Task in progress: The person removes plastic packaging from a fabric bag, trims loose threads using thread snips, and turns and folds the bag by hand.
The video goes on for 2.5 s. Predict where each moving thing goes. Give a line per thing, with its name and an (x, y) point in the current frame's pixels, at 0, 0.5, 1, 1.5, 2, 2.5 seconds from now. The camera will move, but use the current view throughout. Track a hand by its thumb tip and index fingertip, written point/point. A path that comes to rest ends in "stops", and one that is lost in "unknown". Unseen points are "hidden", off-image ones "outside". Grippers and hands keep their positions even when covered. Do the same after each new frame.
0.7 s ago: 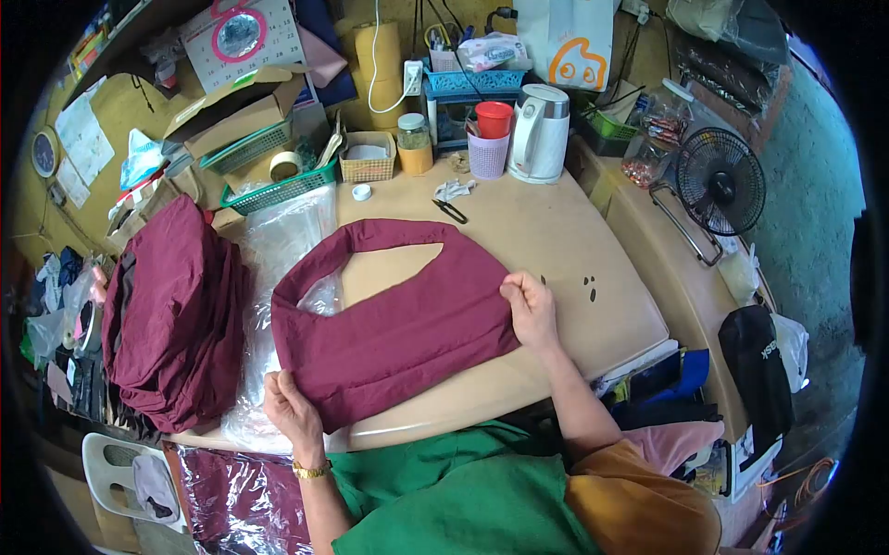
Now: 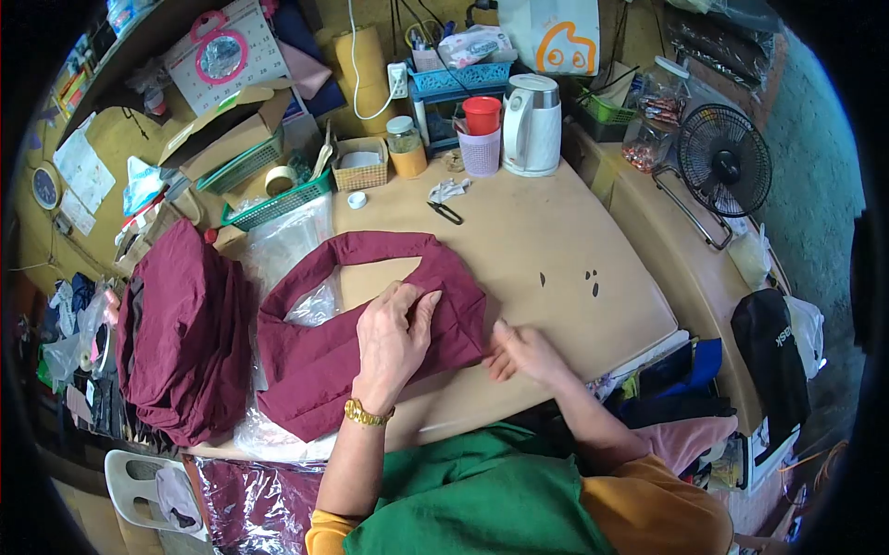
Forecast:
maroon fabric shoulder bag: (364, 337) (398, 339) (387, 353) (395, 341) (395, 322) (387, 327)
left hand: (434, 295)/(423, 298) (499, 337)/(486, 312) (323, 431)/(318, 414) (320, 420)/(315, 412) (334, 400)/(284, 380) (348, 395)/(314, 380)
right hand: (491, 328)/(488, 345) (516, 318)/(532, 295) (513, 334)/(512, 330) (529, 316)/(519, 316) (389, 422)/(348, 355) (316, 376)/(324, 365)

